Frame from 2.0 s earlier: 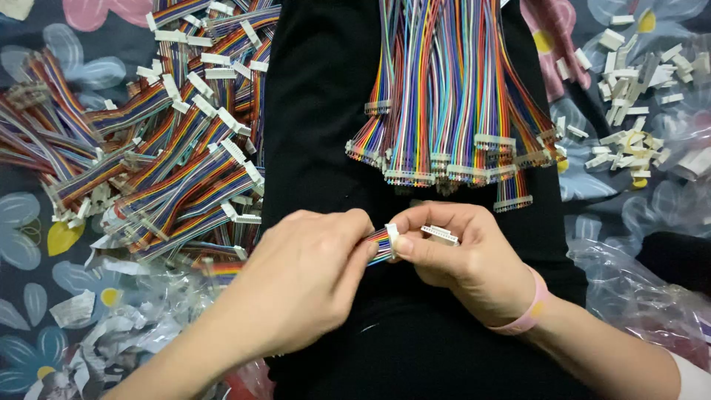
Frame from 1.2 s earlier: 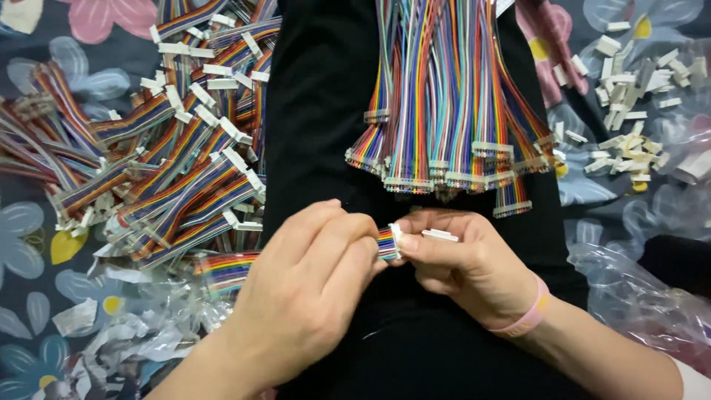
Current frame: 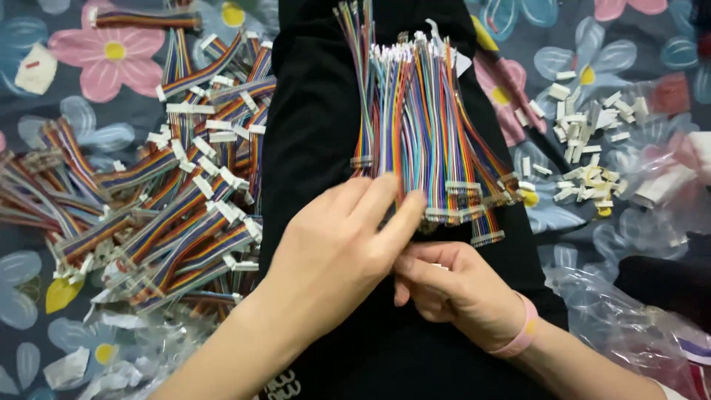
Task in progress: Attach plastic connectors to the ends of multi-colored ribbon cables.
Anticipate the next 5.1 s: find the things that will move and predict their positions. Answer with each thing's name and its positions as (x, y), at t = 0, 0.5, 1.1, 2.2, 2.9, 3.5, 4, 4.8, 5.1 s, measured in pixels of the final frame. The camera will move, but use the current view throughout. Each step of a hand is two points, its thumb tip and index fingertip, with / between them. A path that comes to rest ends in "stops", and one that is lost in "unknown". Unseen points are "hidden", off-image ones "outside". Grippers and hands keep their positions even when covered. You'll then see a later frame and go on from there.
rainbow ribbon cable: hidden (384, 181) (368, 185) (302, 263) (344, 340) (339, 334) (315, 319) (323, 355) (324, 351)
handful of white plastic connectors: (440, 268) (433, 276) (424, 287) (416, 304) hidden hidden (412, 280) (416, 296) (421, 294)
left hand: (402, 224)/(411, 199) (384, 264)/(390, 227) (377, 280)/(400, 251) (283, 199)/(309, 186) (389, 295)/(399, 304) (380, 290)/(390, 295) (353, 275)/(372, 273) (378, 328)/(397, 332) (382, 324)/(398, 330)
right hand: (397, 257)/(402, 297) (406, 253)/(365, 256) (375, 298)/(366, 306) (370, 323)/(346, 308) (385, 255)/(373, 278) (391, 255)/(373, 274) (409, 254)/(361, 238) (383, 298)/(372, 294) (386, 307)/(373, 306)

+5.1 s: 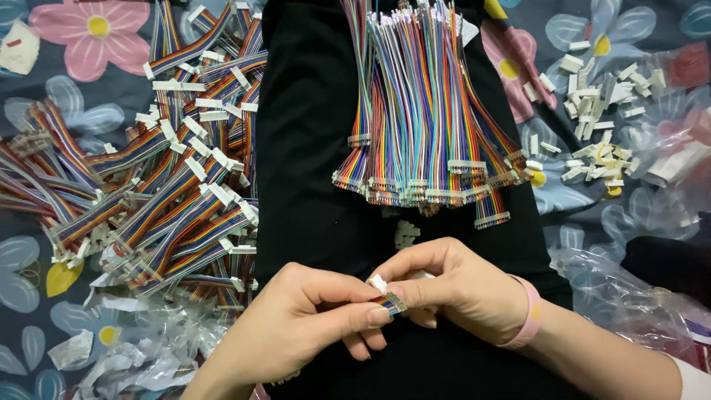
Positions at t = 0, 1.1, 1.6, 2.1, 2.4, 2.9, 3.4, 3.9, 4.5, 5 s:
rainbow ribbon cable: (322, 339) (308, 322) (307, 321) (300, 320) (295, 320) (300, 320) (302, 317) (297, 321) (296, 301) (296, 275)
white plastic connector: (380, 286) (387, 280) (385, 283) (380, 284) (378, 284) (383, 282) (381, 277) (372, 281) (377, 264) (385, 251)
handful of white plastic connectors: (423, 280) hidden hidden (433, 270) (432, 270) (433, 263) (430, 259) (427, 274) (429, 259) (434, 250)
left hand: (383, 312)/(399, 317) (379, 300)/(369, 320) (376, 306)/(368, 323) (375, 303)/(364, 318) (377, 302)/(361, 323) (387, 297)/(366, 324) (385, 290)/(369, 316) (368, 290)/(348, 329) (365, 277)/(343, 299) (370, 278)/(347, 268)
right hand: (387, 294)/(374, 292) (398, 282)/(382, 274) (398, 284)/(379, 277) (390, 288)/(381, 281) (386, 289)/(380, 283) (391, 285)/(387, 280) (388, 278)/(382, 274) (381, 282)/(375, 278) (383, 265)/(381, 265) (390, 250)/(383, 248)

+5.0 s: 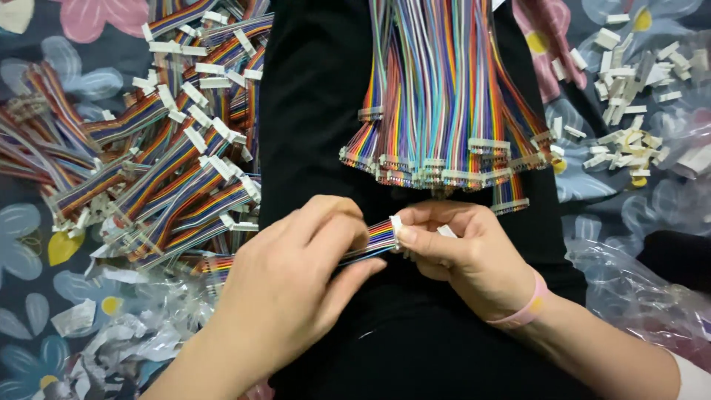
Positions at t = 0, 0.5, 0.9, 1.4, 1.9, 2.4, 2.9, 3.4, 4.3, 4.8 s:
rainbow ribbon cable: (298, 254) (293, 252) (231, 236) (170, 215) stops
rainbow ribbon cable: hidden hidden hidden hidden hidden hidden outside outside (368, 16) (461, 144)
white plastic connector: (398, 232) (395, 234) (317, 195) (188, 159) stops
handful of white plastic connectors: (447, 233) (443, 237) hidden hidden hidden (482, 279) (490, 317) (468, 273) (474, 286) (463, 245)
left hand: (377, 260)/(354, 248) (371, 248)/(377, 230) (301, 223)/(297, 215) (321, 220)/(314, 188) (453, 177)/(450, 155) (514, 172)/(501, 135) (464, 30)/outside outside (184, 39)/outside (393, 240)/(377, 190)
right hand: (399, 232)/(391, 229) (398, 234)/(393, 232) (427, 209)/(407, 215) (396, 260)/(403, 226) (393, 259)/(411, 254) (457, 234)/(459, 262) (416, 256)/(418, 281) (450, 218)/(432, 246) (433, 254)/(437, 272) (406, 237)/(444, 273)

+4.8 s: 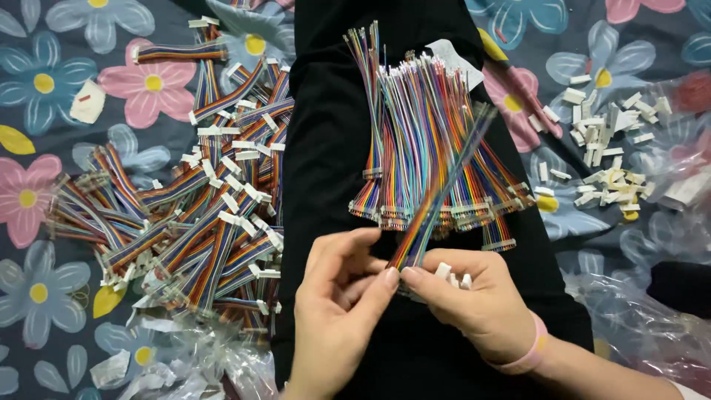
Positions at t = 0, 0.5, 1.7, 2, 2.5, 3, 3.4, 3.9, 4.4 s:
rainbow ribbon cable: (442, 194) (360, 225) (357, 332) (358, 336) (348, 321) (342, 330) (343, 333) (346, 344) (342, 350)
white plastic connector: hidden hidden hidden hidden hidden (406, 265) (411, 272) (396, 287) (407, 306)
handful of white plastic connectors: (454, 278) (436, 291) (449, 252) (453, 257) (451, 258) (452, 295) (445, 292) (448, 287) (441, 288)
left hand: (393, 275)/(377, 235) (398, 277)/(408, 261) (400, 292)/(413, 301) (407, 286)/(411, 299) (391, 277)/(402, 277) (390, 291)/(402, 292) (394, 296)/(408, 300) (391, 309)/(405, 313) (395, 325)/(407, 330)
right hand: (406, 274)/(441, 304) (390, 300)/(410, 321) (402, 261)/(387, 266) (401, 254)/(396, 264) (404, 254)/(392, 263) (410, 254)/(384, 273) (408, 255)/(389, 266) (400, 291)/(385, 290) (407, 302)/(389, 301)

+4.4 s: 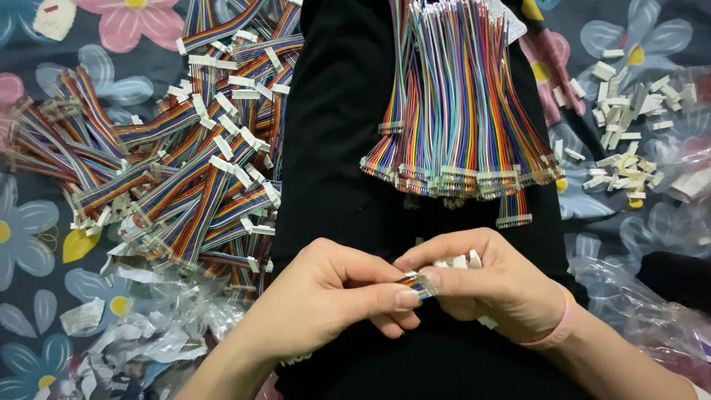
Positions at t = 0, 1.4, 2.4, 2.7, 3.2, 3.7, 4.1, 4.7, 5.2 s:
rainbow ribbon cable: (350, 320) (332, 310) (332, 314) (332, 316) stops
white plastic connector: (420, 279) (416, 282) (415, 284) (418, 286) (417, 291) (415, 293) (413, 291) (413, 295) (414, 297)
left hand: (415, 299)/(424, 304) (401, 300)/(390, 318) (400, 307)/(393, 322) (400, 310)/(392, 326) (398, 308)/(391, 323) (399, 311)/(392, 328) (398, 306)/(391, 323) (397, 309)/(388, 328) (395, 315)/(385, 329)
right hand: (423, 275)/(399, 272) (421, 285)/(407, 282) (421, 288)/(406, 280) (422, 291)/(408, 285) (425, 295)/(409, 287) (421, 296)/(407, 292) (420, 294)/(407, 289) (418, 294)/(407, 288) (421, 300)/(408, 292)

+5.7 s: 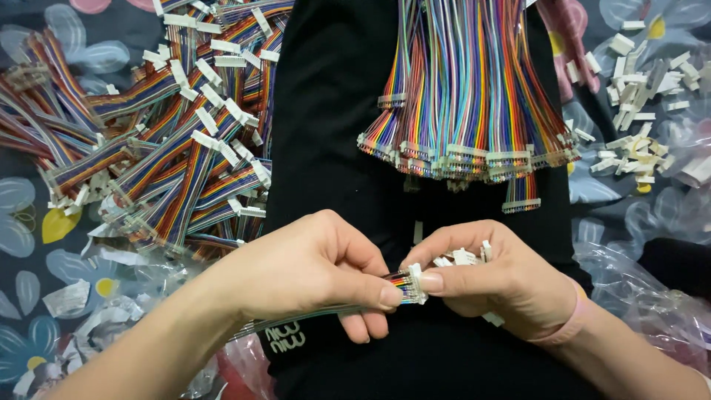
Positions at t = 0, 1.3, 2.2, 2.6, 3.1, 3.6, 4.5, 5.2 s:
rainbow ribbon cable: (324, 308) (322, 316) (323, 310) (323, 299) (316, 294) (318, 294) (320, 288) (324, 286)
white plastic connector: (417, 281) (416, 288) (411, 279) (409, 268) (403, 270) (406, 269) (408, 266) (409, 248)
left hand: (398, 301)/(389, 316) (398, 309)/(392, 324) (401, 297)/(383, 318) (404, 285)/(386, 306) (398, 282)/(380, 302) (398, 277)/(376, 312) (392, 270)/(368, 308) (394, 263)/(369, 299)
right hand: (424, 282)/(410, 273) (420, 289)/(409, 280) (415, 277)/(402, 272) (410, 270)/(401, 259) (404, 273)/(397, 270) (408, 270)/(402, 268) (411, 266)/(405, 265) (410, 249)/(407, 246)

